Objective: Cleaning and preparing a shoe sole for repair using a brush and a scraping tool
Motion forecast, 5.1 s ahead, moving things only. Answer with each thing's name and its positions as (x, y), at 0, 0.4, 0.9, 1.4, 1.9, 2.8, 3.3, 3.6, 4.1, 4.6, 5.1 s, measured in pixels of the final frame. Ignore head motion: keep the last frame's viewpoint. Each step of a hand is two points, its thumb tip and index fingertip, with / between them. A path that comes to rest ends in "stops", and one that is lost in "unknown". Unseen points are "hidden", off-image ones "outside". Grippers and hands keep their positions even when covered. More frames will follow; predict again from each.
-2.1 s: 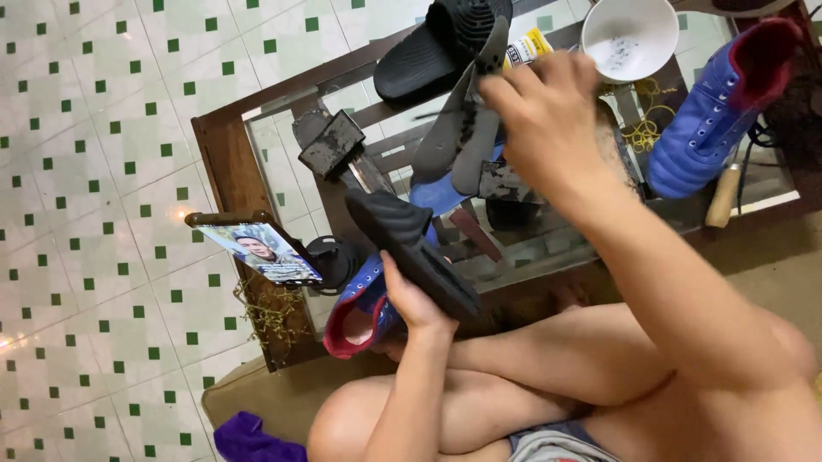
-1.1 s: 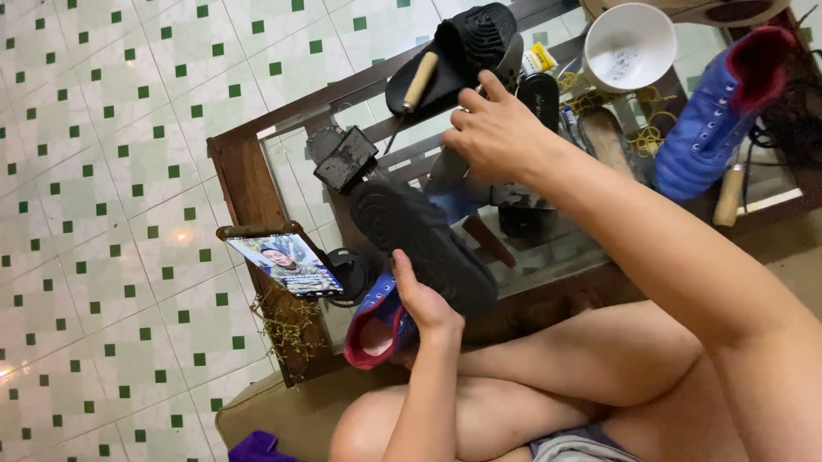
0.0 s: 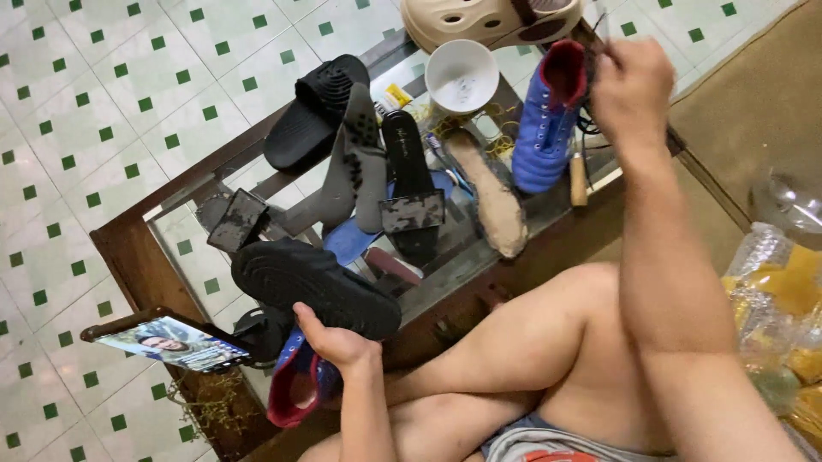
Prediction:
black ridged slide sandal: (316, 287) (322, 296) (320, 299) (271, 238) (254, 154) (276, 187) stops
wooden-handled awl: (598, 71) (599, 128) (590, 136) (582, 144) (581, 147) (588, 153) stops
blue soccer shoe with red lining: (302, 375) (302, 375) (302, 375) (302, 375) (302, 375) (302, 375) (302, 375) (302, 375) (302, 375) (326, 334) (361, 276)
reddish-brown folded sandpaper strip: (393, 264) (393, 264) (393, 264) (393, 264) (393, 264) (393, 264) (393, 264) (378, 261) (389, 272) (392, 259) (422, 324)
left hand: (295, 312)/(306, 282) (300, 319)/(307, 291) (304, 313)/(297, 293) (295, 257)/(229, 257) (268, 189)/(229, 152) (380, 330)/(388, 352) (401, 316)/(406, 314) (388, 313)/(393, 305) (371, 322)/(371, 310) (345, 367)/(320, 366) (365, 315)/(352, 318)
right hand: (604, 57)/(602, 52) (599, 105)/(597, 105) (587, 114)/(593, 114) (589, 116)/(590, 121) (582, 117)/(585, 123) (457, 192)/(475, 157) (430, 198)/(438, 200) (390, 273)/(398, 262) (406, 271)/(408, 264) (400, 261)/(404, 257) (418, 303)/(417, 309)

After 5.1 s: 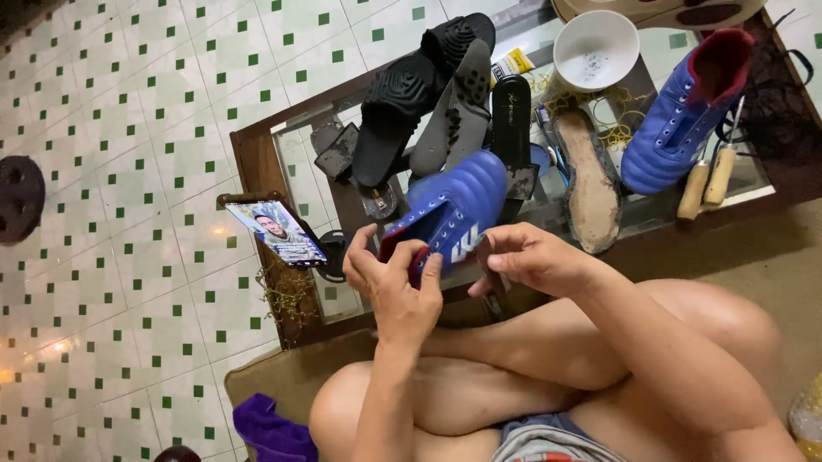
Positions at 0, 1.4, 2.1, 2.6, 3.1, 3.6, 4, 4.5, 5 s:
blue soccer shoe with red lining: (447, 216) (440, 288) (441, 288) (451, 288) (446, 284) (444, 291) (447, 283) (447, 274) (448, 272)
reddish-brown folded sandpaper strip: (491, 276) (448, 322) (454, 296) hidden hidden hidden (475, 286) (471, 222) (476, 226)
left hand: (440, 252)/(427, 252) (414, 251)/(467, 235) (426, 263)/(457, 234) (442, 272)/(459, 239) (453, 285)/(432, 228) (449, 287)/(435, 233) (459, 280)/(419, 225) (474, 284)/(416, 227) (477, 290)/(419, 231)
right hand: (491, 259)/(489, 264) (472, 315)/(456, 319) (471, 314)/(460, 316) (475, 314)/(456, 317) (472, 325)/(464, 327) (470, 333)/(464, 325) (494, 286)/(482, 299) (466, 266)/(454, 240) (475, 259)/(453, 249)

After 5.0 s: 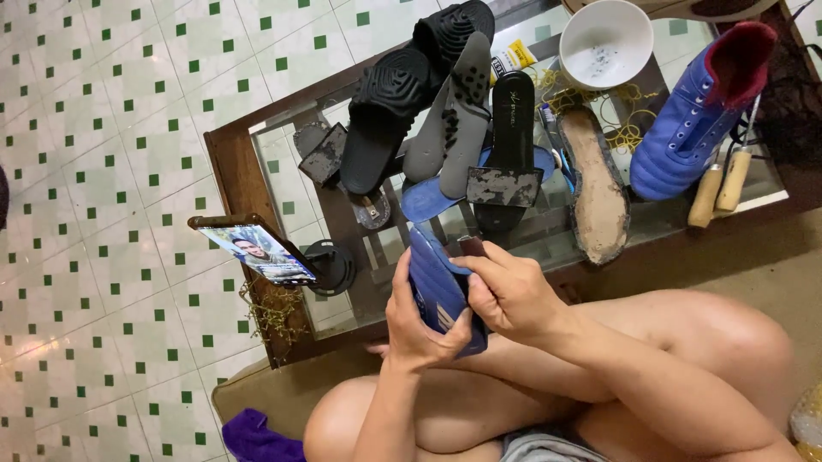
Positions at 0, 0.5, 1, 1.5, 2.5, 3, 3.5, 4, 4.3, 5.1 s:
blue soccer shoe with red lining: (443, 289) (441, 287) (446, 286) (440, 287) (432, 294) (431, 286) (427, 288) (431, 288) (424, 280) (442, 299)
reddish-brown folded sandpaper strip: (473, 246) (471, 244) (479, 243) (477, 237) (455, 257) (458, 252) (460, 254) (463, 246) (458, 249) (451, 258)
left hand: (474, 307)/(412, 244) (469, 307)/(412, 249) (474, 306)/(422, 252) (464, 291)/(403, 240) (429, 293)/(389, 233) (420, 302)/(383, 237) (414, 309)/(362, 236) (398, 290)/(372, 251) (420, 287)/(372, 246) (454, 309)/(420, 267)
right hand: (472, 280)/(448, 266) (466, 282)/(449, 249) (474, 274)/(451, 256) (476, 299)/(461, 244) (477, 312)/(439, 276) (463, 330)/(456, 284) (481, 339)/(469, 289) (492, 319)/(468, 279) (446, 301)/(436, 250) (453, 306)/(439, 260)

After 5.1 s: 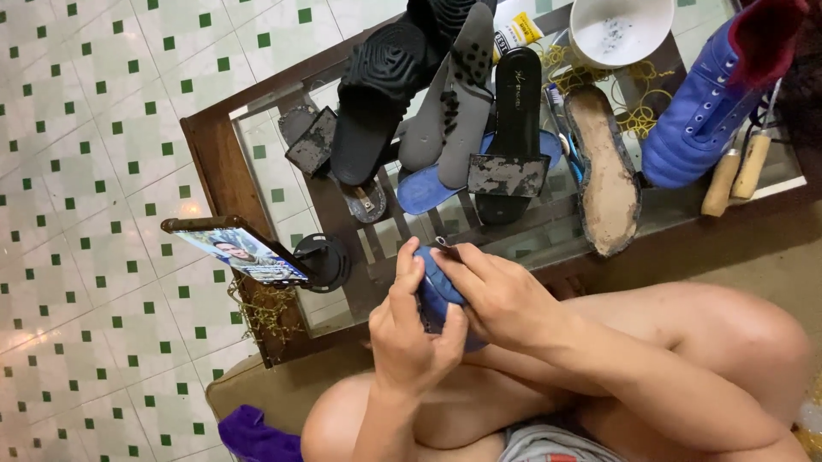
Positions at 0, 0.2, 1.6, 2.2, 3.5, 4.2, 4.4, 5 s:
blue soccer shoe with red lining: (441, 295) (446, 295) (459, 305) (451, 298) (440, 283) (440, 297) (434, 295) (449, 277)
reddish-brown folded sandpaper strip: (450, 250) (448, 248) (446, 250) (458, 250) hidden (540, 276) (588, 267) hidden
left hand: (453, 305)/(417, 262) (453, 304)/(418, 256) (452, 313)/(424, 233) (460, 315)/(445, 249) (386, 302)/(357, 272) (402, 311)/(378, 308) (386, 306)/(357, 299) (434, 272)/(365, 258)
right hand: (452, 300)/(437, 252) (466, 299)/(436, 253) (475, 298)/(440, 259) (475, 303)/(444, 258) (548, 182)/(555, 212) (480, 276)/(520, 241) (494, 250)/(556, 226) (480, 261)/(501, 270)

